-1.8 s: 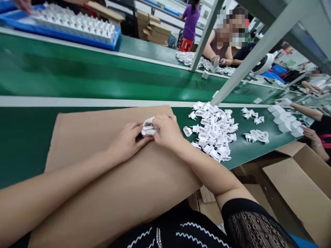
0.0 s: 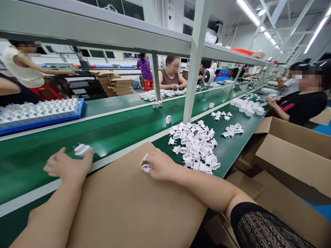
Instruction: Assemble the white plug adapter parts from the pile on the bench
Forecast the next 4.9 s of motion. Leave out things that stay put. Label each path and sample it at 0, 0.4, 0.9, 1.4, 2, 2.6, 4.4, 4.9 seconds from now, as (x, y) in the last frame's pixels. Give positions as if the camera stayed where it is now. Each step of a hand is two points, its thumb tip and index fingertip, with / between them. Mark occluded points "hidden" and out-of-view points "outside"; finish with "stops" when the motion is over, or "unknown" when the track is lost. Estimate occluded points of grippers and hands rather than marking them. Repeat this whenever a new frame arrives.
white adapter housing: (169, 120) (169, 120) (169, 120) (164, 124) (131, 167) (124, 183) hidden (67, 158)
white two-pin plug cap: (146, 167) (141, 173) (147, 172) (144, 185) (145, 158) (92, 195) hidden hidden
white two-pin plug cap: hidden hidden hidden hidden hidden hidden (166, 145) (161, 149)
left hand: (96, 148)/(70, 145) (92, 147)/(90, 151) (117, 136)/(113, 132) (151, 130)/(155, 125) (139, 164)/(135, 161) (141, 179)/(137, 179) unknown
right hand: (149, 170)/(143, 168) (140, 181)/(139, 171) (147, 176)/(141, 174) (139, 189)/(136, 188) (145, 157)/(142, 151) (140, 172)/(132, 173) (171, 147)/(168, 143) (166, 151)/(162, 146)

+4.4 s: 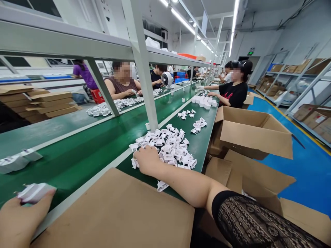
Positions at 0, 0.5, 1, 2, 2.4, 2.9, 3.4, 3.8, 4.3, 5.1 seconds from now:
white adapter housing: (148, 126) (148, 126) (148, 126) (148, 126) (113, 148) outside outside outside outside outside
white two-pin plug cap: (135, 163) (125, 175) (124, 179) (113, 209) (110, 201) outside outside outside outside outside
right hand: (142, 163)/(137, 159) (137, 170)/(130, 165) (134, 170)/(127, 168) (125, 207)/(113, 209) (126, 193)/(122, 195) (99, 213)/(97, 212) (97, 221)/(80, 229) (101, 222)/(90, 228) (104, 219)/(92, 226) (98, 225)/(75, 208)

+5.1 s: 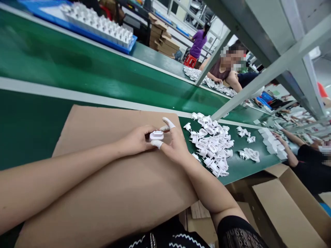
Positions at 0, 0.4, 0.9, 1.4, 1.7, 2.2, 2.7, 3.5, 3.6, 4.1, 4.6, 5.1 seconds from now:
white adapter housing: (156, 137) (166, 99) (116, 82) (116, 82) (116, 82) (116, 82) (116, 82) (116, 82) (116, 82) (116, 82) (116, 82) hidden
white two-pin plug cap: (157, 134) (172, 95) (114, 73) (114, 73) (114, 73) (114, 73) (114, 73) (114, 73) (114, 73) (114, 73) (114, 73) hidden
white adapter housing: hidden hidden hidden hidden (216, 110) (216, 110) (216, 110) (216, 110) (216, 110) (206, 110) (198, 128) (160, 138)
white two-pin plug cap: hidden (188, 127) (183, 130) (169, 136) (156, 147) (156, 145) (157, 141) (156, 138) (154, 139) (153, 142) (178, 125) (165, 136)
left hand: (163, 144)/(161, 138) (160, 102)/(151, 100) (156, 93)/(142, 72) (168, 112)/(168, 112) (167, 114)/(165, 114) (166, 113)/(163, 113) (166, 114)/(163, 113) (167, 108)/(166, 103) (174, 108)/(176, 101) (183, 107)/(185, 108) (167, 131)/(159, 129) (165, 144)/(164, 141)
right hand: (161, 139)/(163, 119) (187, 134)/(186, 129) (187, 134)/(185, 128) (163, 142)/(162, 129) (147, 158)/(152, 143) (150, 153)/(151, 140) (149, 147)/(152, 138) (152, 142)/(156, 138) (151, 144)/(155, 138) (155, 148)/(155, 141) (176, 123)/(175, 122) (169, 136)/(165, 131)

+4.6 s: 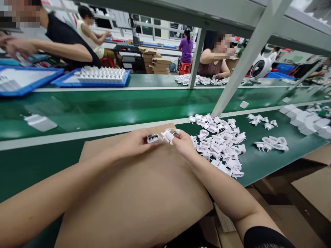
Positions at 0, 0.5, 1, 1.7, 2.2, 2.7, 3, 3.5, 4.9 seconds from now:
white adapter housing: (154, 138) (140, 154) (138, 155) (135, 156) (136, 155) (135, 157) (135, 158) (147, 156) hidden
white two-pin plug cap: (168, 135) (152, 150) (152, 151) (150, 153) (147, 152) (148, 153) (151, 152) (156, 150) hidden
left hand: (159, 143)/(153, 143) (159, 156)/(161, 153) (159, 157)/(158, 156) (158, 158)/(158, 158) (158, 157)/(160, 156) (158, 157)/(159, 157) (159, 156)/(158, 157) (159, 157)/(155, 153) (145, 114)/(147, 112)
right hand: (164, 134)/(165, 132) (160, 148)/(156, 144) (165, 152)/(156, 149) (166, 153)/(156, 151) (159, 150)/(154, 147) (163, 152)/(156, 149) (159, 151)/(155, 149) (155, 149)/(154, 133) (151, 161)/(152, 152)

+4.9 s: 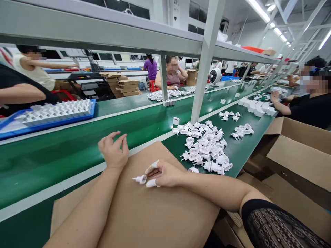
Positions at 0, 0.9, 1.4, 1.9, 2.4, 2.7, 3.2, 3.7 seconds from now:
white adapter housing: (176, 121) (176, 121) (173, 127) (162, 130) (143, 167) (137, 169) (141, 175) (137, 177)
white two-pin plug cap: (141, 179) (148, 197) (153, 190) (158, 182) (162, 176) (158, 167) (146, 164) (138, 175)
left hand: (127, 140)/(128, 137) (139, 145)/(137, 147) (162, 129)/(149, 127) (155, 132)/(149, 127) (148, 165)/(146, 153) (150, 168)/(146, 163) (156, 175)/(154, 168) (155, 175)/(152, 174)
right hand: (147, 187)/(145, 177) (144, 199)/(138, 194) (142, 195)/(144, 196) unknown

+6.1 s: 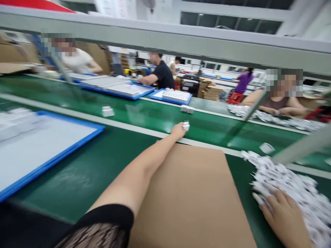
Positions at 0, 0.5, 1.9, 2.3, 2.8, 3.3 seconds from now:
white adapter housing: (267, 148) (267, 148) (267, 148) (267, 148) (241, 149) (223, 176)
white two-pin plug cap: hidden (257, 186) (201, 184) (199, 185) (223, 171) (222, 170)
left hand: (186, 131)/(184, 126) (205, 160)/(205, 148) (210, 156)/(205, 154) (225, 147)/(230, 136) (222, 146)/(218, 141) (216, 182)/(214, 170)
right hand: (260, 199)/(262, 204) (266, 196)/(256, 184) (200, 190)/(200, 179) (200, 189)/(198, 183) (221, 173)/(220, 168) (220, 169)/(219, 166)

